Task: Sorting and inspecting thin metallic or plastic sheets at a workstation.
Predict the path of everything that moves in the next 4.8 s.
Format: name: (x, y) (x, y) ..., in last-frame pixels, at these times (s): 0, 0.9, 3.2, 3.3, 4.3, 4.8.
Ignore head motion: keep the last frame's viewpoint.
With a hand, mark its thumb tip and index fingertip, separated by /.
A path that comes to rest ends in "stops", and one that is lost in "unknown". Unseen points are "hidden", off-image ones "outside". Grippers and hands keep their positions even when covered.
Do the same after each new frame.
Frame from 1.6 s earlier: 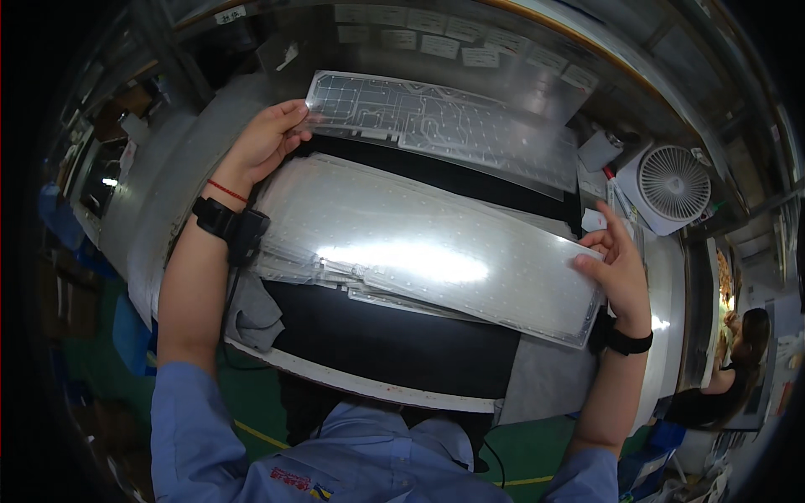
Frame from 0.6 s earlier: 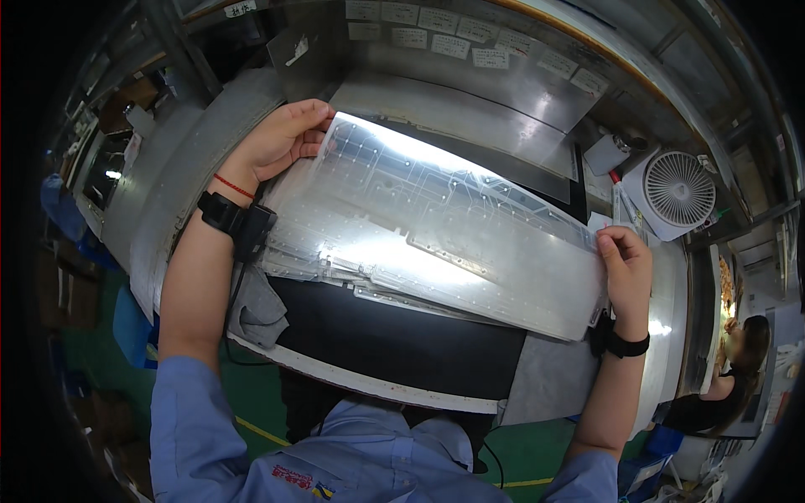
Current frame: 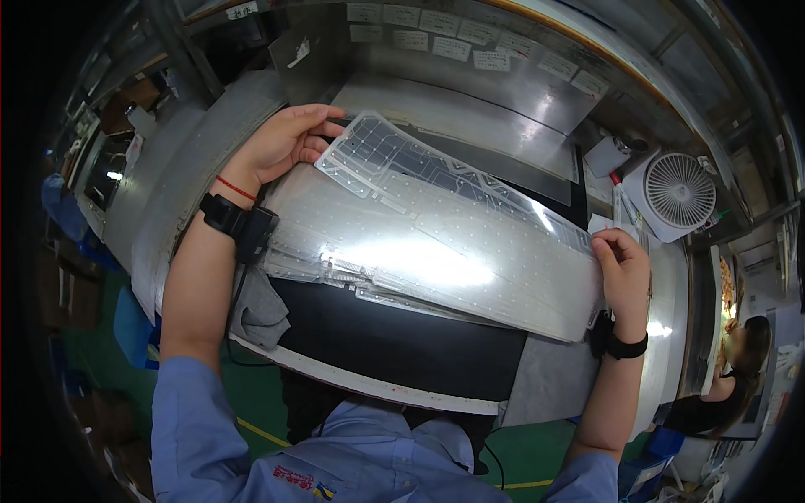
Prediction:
clear circuit membrane sheet: (453, 199) (455, 134) hidden hidden hidden hidden
clear circuit membrane sheet: hidden hidden (477, 161) (479, 161) (464, 120) hidden
clear circuit membrane sheet: hidden hidden (447, 250) (447, 250) (447, 220) (463, 179)
left hand: (326, 108)/(344, 119) (310, 99)/(325, 101) (325, 116)/(339, 115) (326, 115)/(339, 115) (315, 99)/(330, 98) (336, 122)/(347, 125)
right hand: (597, 242)/(596, 240) (595, 247)/(605, 213) (613, 233)/(611, 222) (613, 233)/(611, 222) (602, 241)/(598, 235) (606, 237)/(603, 224)

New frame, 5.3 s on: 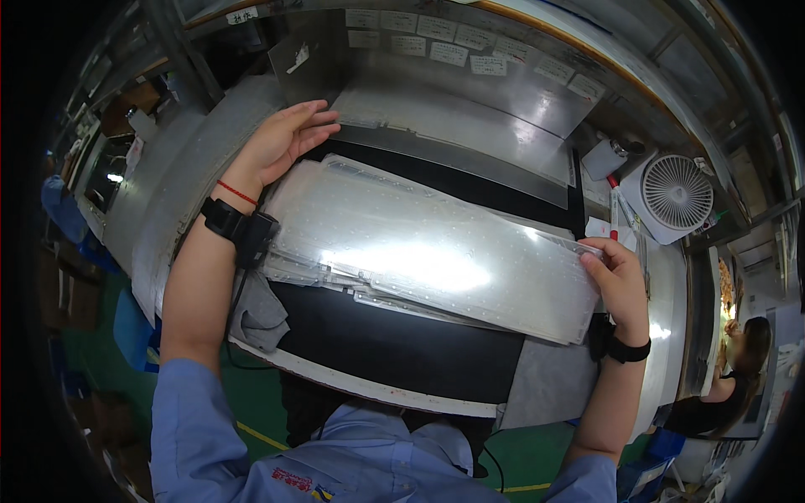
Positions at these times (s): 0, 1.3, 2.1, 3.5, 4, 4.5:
clear circuit membrane sheet: (445, 243) (470, 159) (467, 127) stops
clear circuit membrane sheet: hidden (440, 252) (459, 199) (473, 147) (454, 191) (453, 227)
left hand: (310, 103)/(327, 105) (323, 116)/(335, 117) (330, 120)/(346, 136) (311, 110)/(320, 111) (303, 100)/(316, 104) (445, 178)/(457, 151)
right hand: (583, 264)/(582, 244) (597, 247)/(610, 216) (600, 243)/(598, 233) (623, 231)/(616, 210) (611, 241)/(607, 228) (597, 245)/(595, 229)

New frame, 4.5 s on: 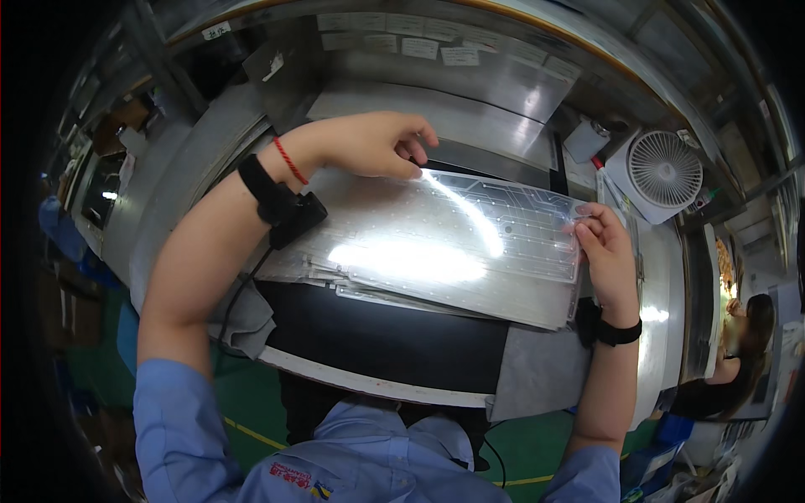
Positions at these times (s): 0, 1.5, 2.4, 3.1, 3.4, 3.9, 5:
left hand: (418, 170)/(430, 143) (431, 149)/(436, 140) (434, 183)/(448, 165) (408, 117)/(399, 133) (421, 165)/(419, 169) (425, 161)/(427, 165) (418, 151)/(409, 153)

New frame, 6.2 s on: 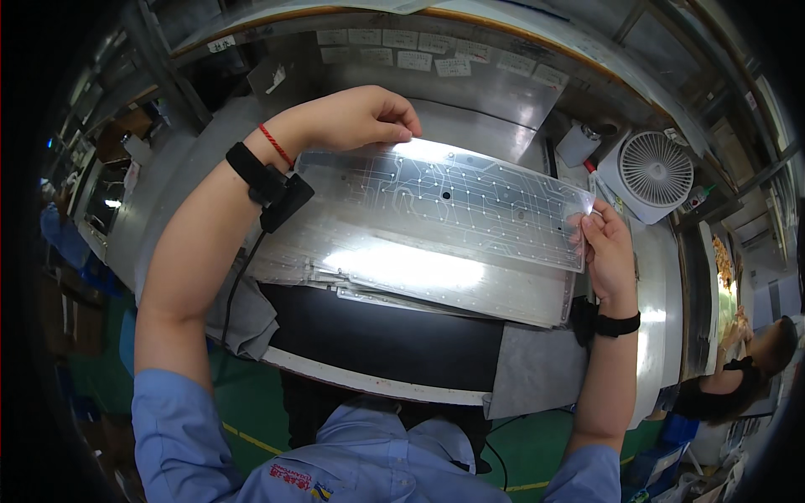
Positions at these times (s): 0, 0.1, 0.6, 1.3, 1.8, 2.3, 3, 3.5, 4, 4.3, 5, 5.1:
clear circuit membrane sheet: (440, 199) (441, 199) (450, 174) (423, 233) (439, 225) (452, 220) (494, 220) (488, 227) (487, 227) (489, 225) (509, 224) (510, 228)
left hand: (407, 137)/(408, 142) (406, 137)/(409, 140) (402, 143)/(407, 134) (368, 271)/(377, 255) (383, 272)/(403, 239) (400, 287)/(407, 269) (436, 169)/(455, 168) (428, 136)/(429, 129) (422, 138)/(414, 124) (426, 133)/(435, 147) (478, 233)/(483, 238) (476, 232)/(486, 237)
right hand: (587, 216)/(582, 200) (587, 217)/(583, 200) (598, 216)/(600, 204) (580, 221)/(577, 206) (588, 217)/(587, 206) (593, 216)/(590, 208) (658, 260)/(562, 212) (534, 259)/(541, 202) (532, 261)/(540, 203) (535, 259)/(544, 199) (542, 268)/(549, 199) (535, 271)/(544, 201)

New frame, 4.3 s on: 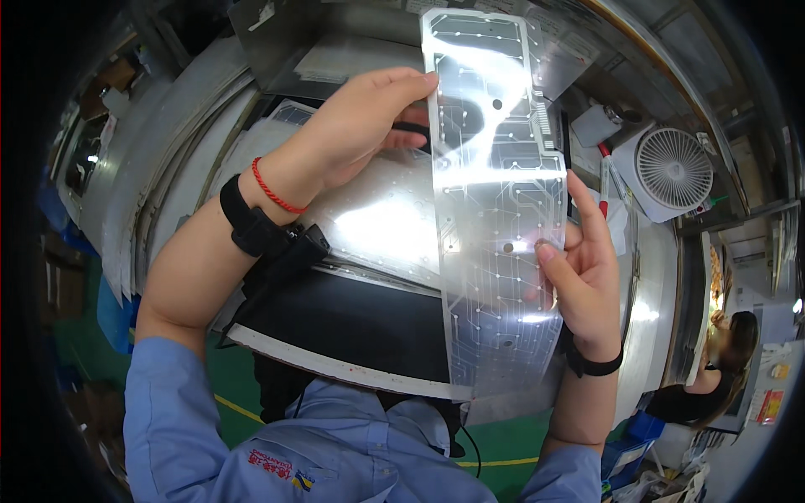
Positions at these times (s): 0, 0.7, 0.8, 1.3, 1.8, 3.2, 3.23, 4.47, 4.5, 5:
clear circuit membrane sheet: (499, 201) (524, 204) (525, 208) (531, 199) (532, 204) (531, 210) stops
left hand: (436, 81)/(444, 99) (487, 209)/(490, 215) (485, 207)/(494, 214) (490, 223)/(504, 223) (494, 237)/(509, 231) (492, 231)/(500, 244) (490, 231)/(500, 242) (488, 225)/(502, 242) (488, 224)/(502, 244) (472, 175)/(475, 145)
right hand: (549, 249)/(565, 180) (557, 262)/(573, 181) (549, 265)/(567, 183) (556, 272)/(573, 189) (553, 264)/(575, 186) (553, 267)/(577, 191) (553, 266)/(578, 191) (553, 266)/(576, 189) (554, 266)/(576, 189) (553, 257)/(577, 184)

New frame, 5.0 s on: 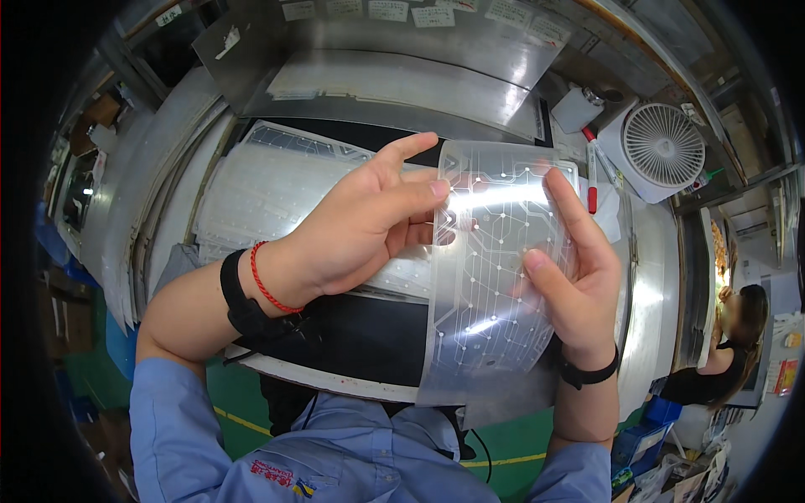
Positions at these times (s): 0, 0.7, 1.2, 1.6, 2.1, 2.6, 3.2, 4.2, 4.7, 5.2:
clear circuit membrane sheet: (503, 207) (458, 101) (387, 219) (383, 264) (408, 245) (404, 248) (407, 247) (442, 288) (438, 288) (431, 289)
left hand: (435, 178)/(441, 145) (316, 46)/(344, 21) (251, 82)/(289, 98) (261, 74)/(292, 83) (262, 82)/(295, 97) unknown
right hand: (531, 253)/(551, 173) (547, 264)/(548, 201) (597, 203)/(584, 189) (558, 211)/(555, 183) (587, 195)/(577, 182) (585, 193)/(574, 178) stops

